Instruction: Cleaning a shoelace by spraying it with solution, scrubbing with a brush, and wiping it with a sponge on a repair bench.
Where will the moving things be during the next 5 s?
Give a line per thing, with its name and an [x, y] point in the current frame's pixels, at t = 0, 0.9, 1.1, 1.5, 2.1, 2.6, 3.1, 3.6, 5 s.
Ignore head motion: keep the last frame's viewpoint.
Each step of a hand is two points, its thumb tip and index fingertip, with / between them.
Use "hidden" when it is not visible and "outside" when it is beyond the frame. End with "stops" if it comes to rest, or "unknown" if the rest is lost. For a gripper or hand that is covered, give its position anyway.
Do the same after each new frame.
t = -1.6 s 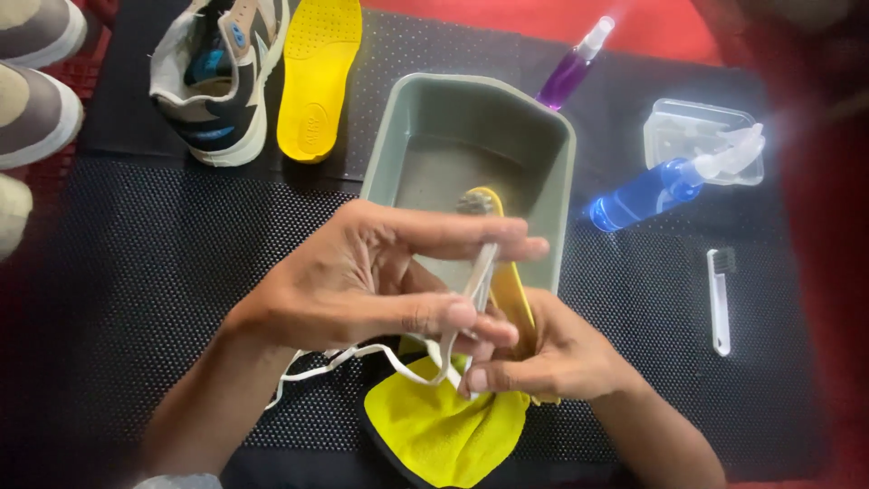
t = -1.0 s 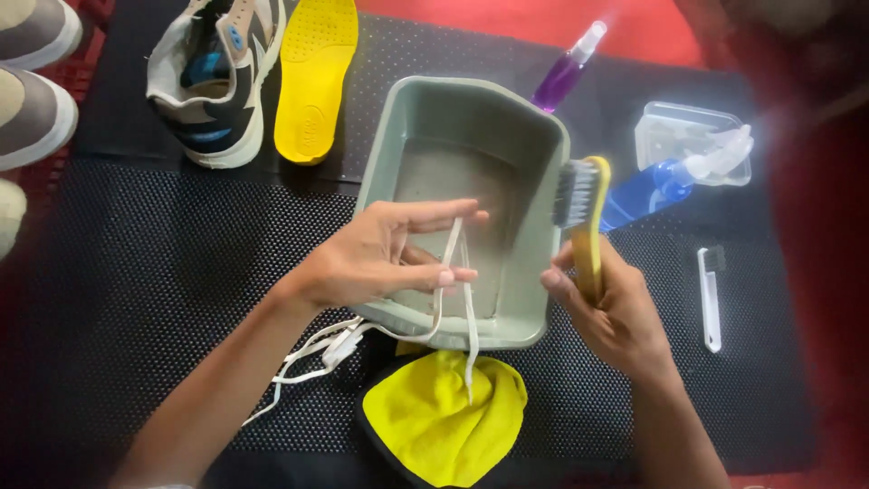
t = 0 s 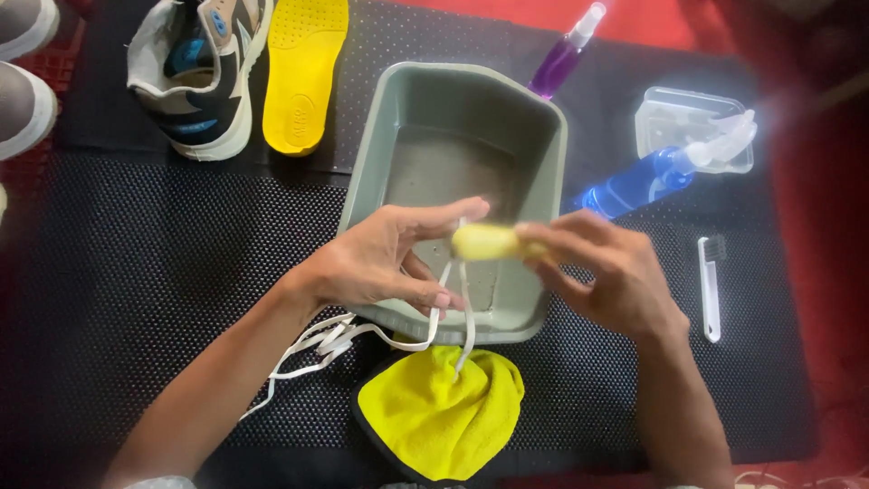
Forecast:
white shoelace: [436, 312] [436, 315] [436, 314] [434, 317] [434, 320] [434, 320] [432, 320] [436, 316] [447, 297]
yellow scrub brush: [511, 243] [526, 230] [532, 229] [546, 233] [508, 274] [508, 256] [519, 238] [508, 335] [481, 413]
left hand: [450, 304]/[486, 197] [451, 308]/[485, 194] [451, 306]/[486, 188] [449, 307]/[486, 192] [447, 307]/[485, 191] [445, 307]/[484, 187] [445, 321]/[487, 199] [452, 308]/[485, 193] [455, 302]/[483, 202]
right hand: [532, 260]/[522, 236] [545, 252]/[533, 227] [546, 251]/[535, 223] [555, 263]/[542, 236] [536, 291]/[515, 266] [531, 274]/[517, 254] [542, 260]/[536, 224] [507, 343]/[487, 313] [486, 418]/[454, 388]

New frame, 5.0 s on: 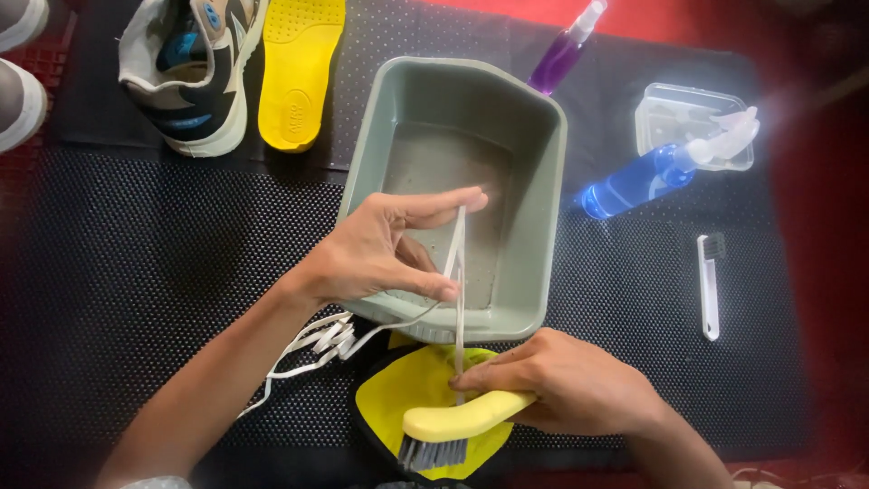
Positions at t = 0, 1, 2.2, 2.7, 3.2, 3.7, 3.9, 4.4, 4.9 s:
white shoelace: [443, 296] [432, 305] stops
yellow scrub brush: [478, 413] [507, 257] [527, 221] [518, 230] [508, 237] [506, 251] [534, 246] [534, 230] [529, 223]
left hand: [451, 301]/[480, 199] [445, 314]/[481, 203] stops
right hand: [482, 418]/[451, 388] [536, 288]/[521, 251] [557, 252]/[540, 216] [550, 260]/[531, 223] [542, 269]/[523, 230] [542, 282]/[517, 246] [561, 276]/[543, 234] [557, 263]/[541, 226] [555, 256]/[540, 219]

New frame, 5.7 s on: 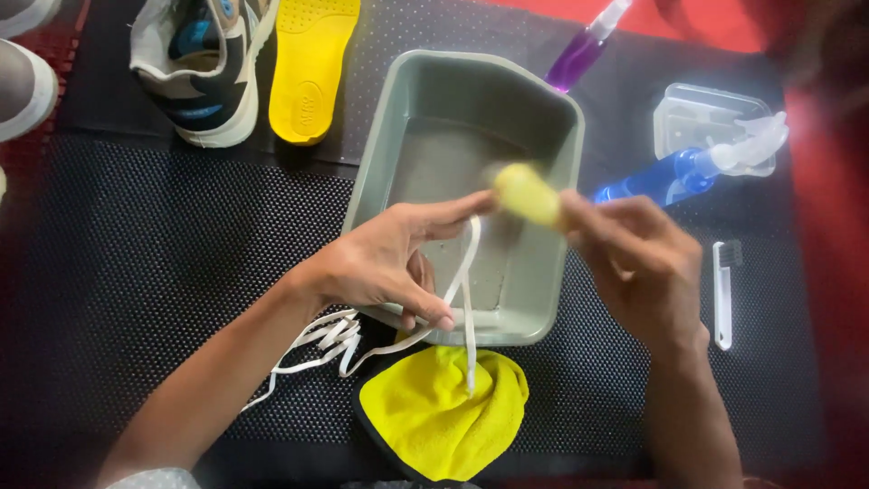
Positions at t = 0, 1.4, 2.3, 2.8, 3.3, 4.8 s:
white shoelace: [439, 315] [439, 315] [443, 308] [444, 308] [444, 308] [446, 296]
yellow scrub brush: [550, 206] [542, 220] [513, 257] [511, 253] [510, 254] [565, 230]
left hand: [446, 330]/[492, 200] [443, 330]/[496, 199] [444, 329]/[499, 203] [446, 328]/[499, 201] [444, 329]/[501, 204] [464, 283]/[473, 238]
right hand: [573, 239]/[566, 207] [567, 239]/[555, 215] [543, 273]/[525, 246] [545, 268]/[525, 242] [545, 270]/[526, 245] [541, 272]/[563, 269]

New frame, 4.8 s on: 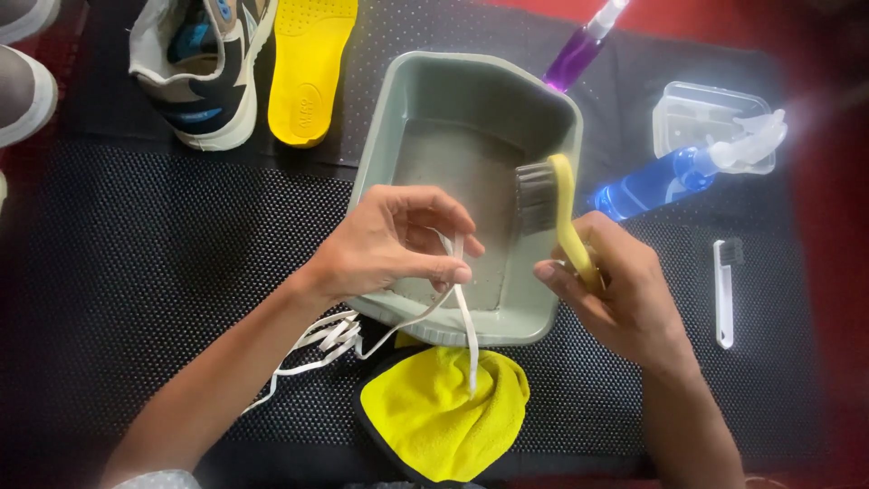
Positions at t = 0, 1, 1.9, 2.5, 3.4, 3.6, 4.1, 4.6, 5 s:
yellow scrub brush: [565, 228] [534, 299] [476, 449] [515, 327] [542, 224] [520, 276] [518, 249] [553, 221] [845, 226]
left hand: [464, 281]/[472, 237] [464, 276]/[484, 202] [463, 282]/[488, 208] [459, 292]/[483, 196] [456, 313]/[490, 200] [458, 310]/[489, 209] [458, 313]/[490, 207] [457, 309]/[487, 196] [462, 294]/[482, 188]
right hand: [541, 271]/[562, 268] [502, 331]/[513, 314] [501, 424]/[466, 415] [524, 372]/[503, 291] [557, 252]/[549, 211] [543, 286]/[525, 243] [540, 275]/[523, 234] [574, 251]/[570, 210] [849, 175]/[814, 195]

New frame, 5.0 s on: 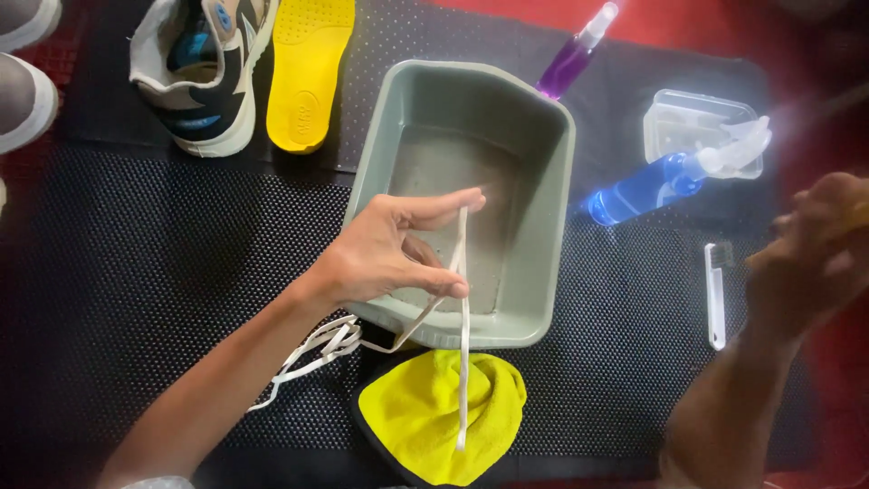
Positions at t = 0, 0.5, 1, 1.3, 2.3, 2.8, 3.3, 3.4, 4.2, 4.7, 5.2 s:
yellow scrub brush: [828, 228] [779, 174] [774, 176] [784, 186] [572, 259] [565, 256] [575, 250] [572, 250] [738, 263] [768, 160] [780, 166]
blue spray bottle: [665, 181] [665, 181] [664, 181] [674, 195] [542, 362] [539, 358] [540, 353] [541, 353] [611, 306] [647, 191] [653, 200]
left hand: [461, 297]/[480, 193] [462, 275]/[479, 194] [454, 284]/[489, 197] [456, 292]/[481, 182] [451, 289]/[474, 172] [450, 298]/[483, 188] [451, 305]/[493, 200] [451, 304]/[492, 200] [452, 297]/[482, 187] [455, 286]/[472, 171] [455, 282]/[469, 170]
right hand: [830, 179]/[798, 199] [669, 185]/[754, 160] [648, 178]/[755, 145] [670, 186]/[750, 161] [526, 362]/[496, 309] [520, 353]/[492, 307] [520, 342]/[491, 292] [520, 344]/[491, 293] [604, 312]/[631, 215] [635, 179]/[709, 127] [719, 188]/[759, 136]

